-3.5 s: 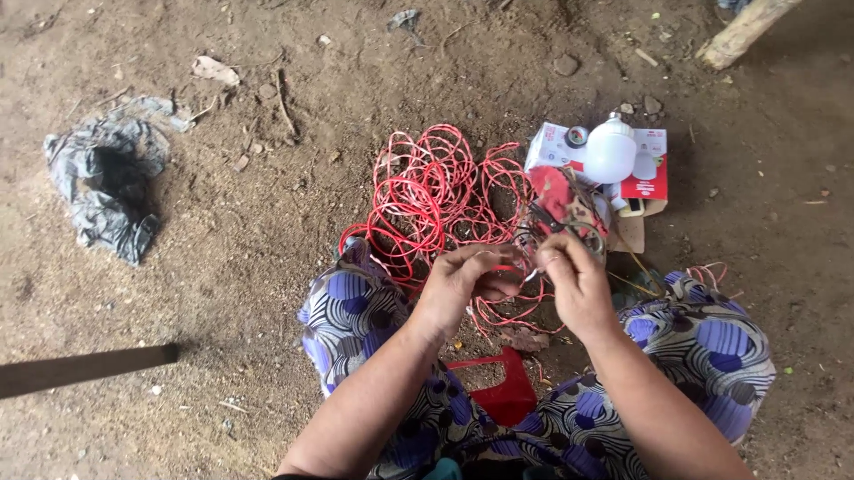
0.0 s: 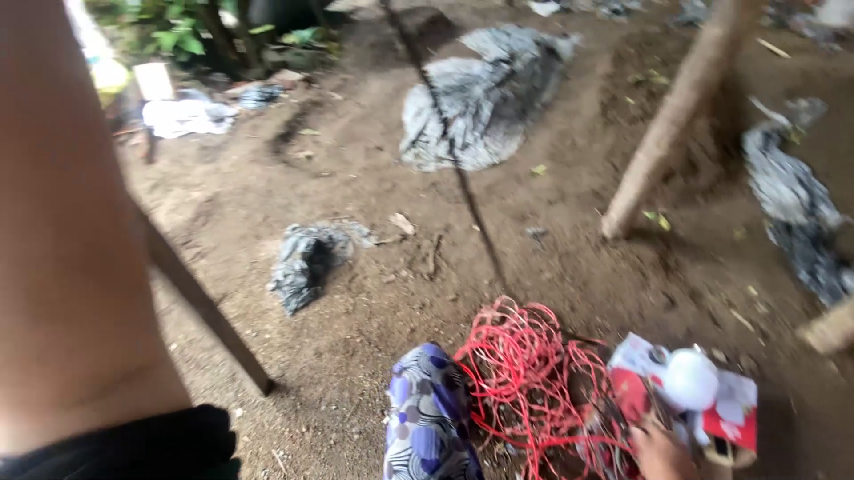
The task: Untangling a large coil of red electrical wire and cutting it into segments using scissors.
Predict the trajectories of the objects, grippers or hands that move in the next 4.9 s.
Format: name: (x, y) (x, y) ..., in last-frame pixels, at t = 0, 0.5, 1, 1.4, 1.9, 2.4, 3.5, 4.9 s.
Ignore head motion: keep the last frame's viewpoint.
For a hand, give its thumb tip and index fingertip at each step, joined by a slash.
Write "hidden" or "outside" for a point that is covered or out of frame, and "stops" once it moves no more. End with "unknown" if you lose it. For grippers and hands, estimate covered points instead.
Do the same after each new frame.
thin black cable: (478, 220) (481, 261) (525, 324) (592, 347) (712, 284) (588, 292) (567, 261) (557, 367)
right hand: (635, 439)/(631, 426) (720, 450)/(733, 426) (736, 420)/(742, 427) (752, 390)/(753, 395) (775, 357)/(765, 367) unknown

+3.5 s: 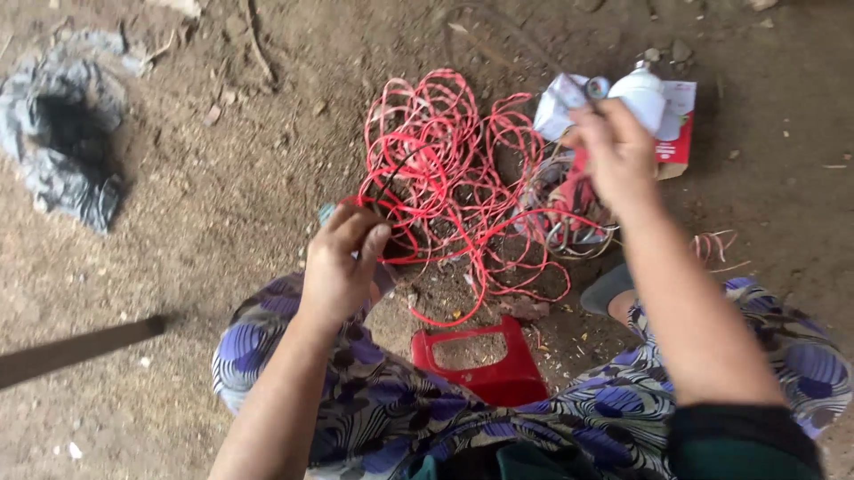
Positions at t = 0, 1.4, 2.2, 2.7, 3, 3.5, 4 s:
thin black cable: (467, 27) (486, 202) (468, 197) (456, 188) (460, 185) (448, 188) hidden
left hand: (384, 226)/(384, 224) (375, 186)/(382, 181) (436, 180)/(435, 171) (448, 195)/(442, 188) (444, 201)/(437, 192) (430, 208)/(423, 201) (461, 220)/(455, 215)
right hand: (586, 117)/(574, 118) (568, 229)/(574, 229) (659, 248)/(641, 163) (451, 29)/outside (492, 53)/(475, 6) unknown

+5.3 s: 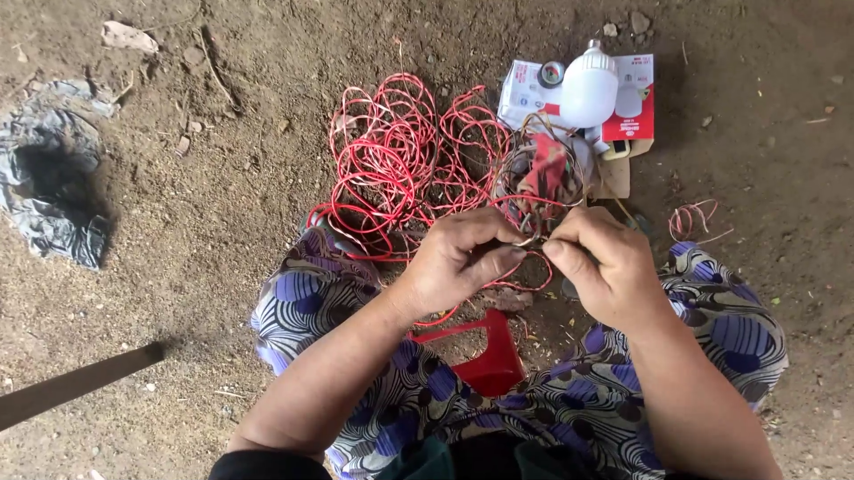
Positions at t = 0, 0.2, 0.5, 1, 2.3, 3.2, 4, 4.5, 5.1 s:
thin black cable: (534, 241) (532, 240) (524, 231) (517, 233) (534, 247) (520, 246) (604, 168) (491, 141) (501, 161)
left hand: (521, 254)/(526, 247) (523, 252)/(523, 247) (498, 232)/(503, 232) (504, 245)/(506, 244) (517, 257)/(523, 254) (511, 257)/(513, 245) (402, 180)/(397, 164) (394, 184)/(379, 159) (366, 209)/(354, 176)
right hand: (548, 242)/(550, 256) (550, 237)/(553, 264) (539, 237)/(543, 223) (527, 238)/(525, 235) (549, 240)/(545, 243) (533, 246)/(525, 228) (832, 200)/(813, 192) (597, 159)/(595, 155) (683, 177)/(676, 177)

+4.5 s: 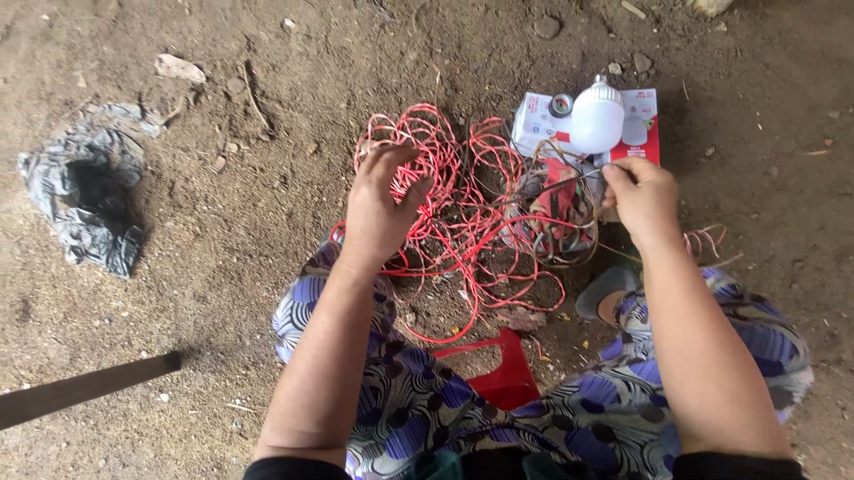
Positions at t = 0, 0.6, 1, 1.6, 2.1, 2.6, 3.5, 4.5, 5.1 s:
thin black cable: (514, 149) (520, 173) (515, 125) (492, 148) (492, 167) (563, 195) (639, 221) (657, 213) hidden
left hand: (428, 180)/(417, 158) (404, 199)/(395, 171) (414, 196)/(409, 166) (410, 213)/(404, 184) (393, 237)/(394, 208) (456, 257)/(458, 226) (520, 280)/(522, 275) (513, 275)/(513, 264) unknown
right hand: (610, 170)/(608, 168) (691, 196)/(684, 197) (659, 217)/(651, 215) (583, 191)/(589, 185) (568, 251)/(578, 247) (543, 222)/(543, 229) (543, 273)/(557, 270) (566, 271)/(567, 273) unknown

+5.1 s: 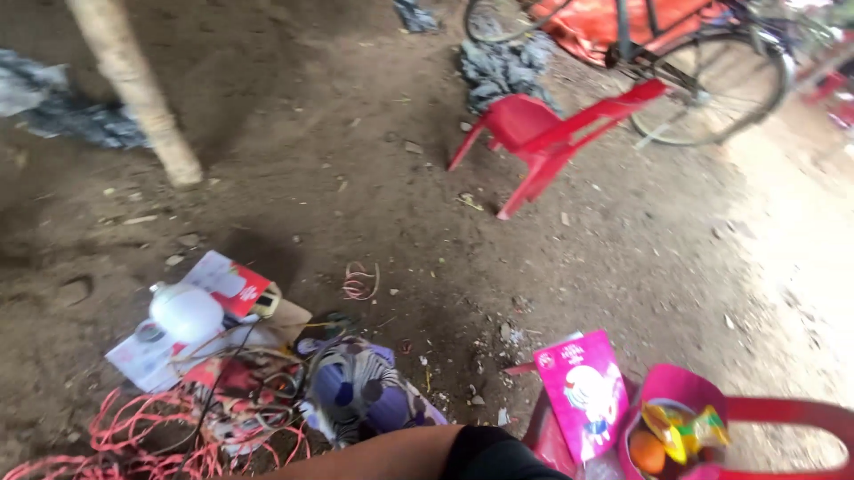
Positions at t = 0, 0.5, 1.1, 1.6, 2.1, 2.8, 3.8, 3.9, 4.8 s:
thin black cable: hidden hidden (174, 421) outside outside outside outside outside outside

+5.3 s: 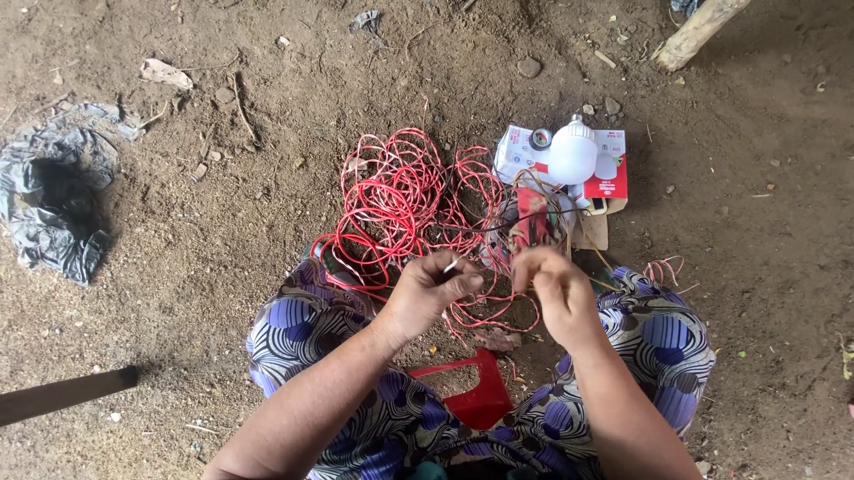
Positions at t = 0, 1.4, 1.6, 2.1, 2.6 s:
thin black cable: (514, 221) (527, 221) stops
left hand: (485, 281)/(479, 280) (497, 291)/(501, 300) (498, 295)/(500, 301) (489, 291)/(489, 297) (487, 289)/(485, 295)
right hand: (540, 267)/(513, 271) (511, 282)/(506, 285) (512, 281)/(511, 289) (512, 281)/(513, 268) (507, 274)/(502, 273)

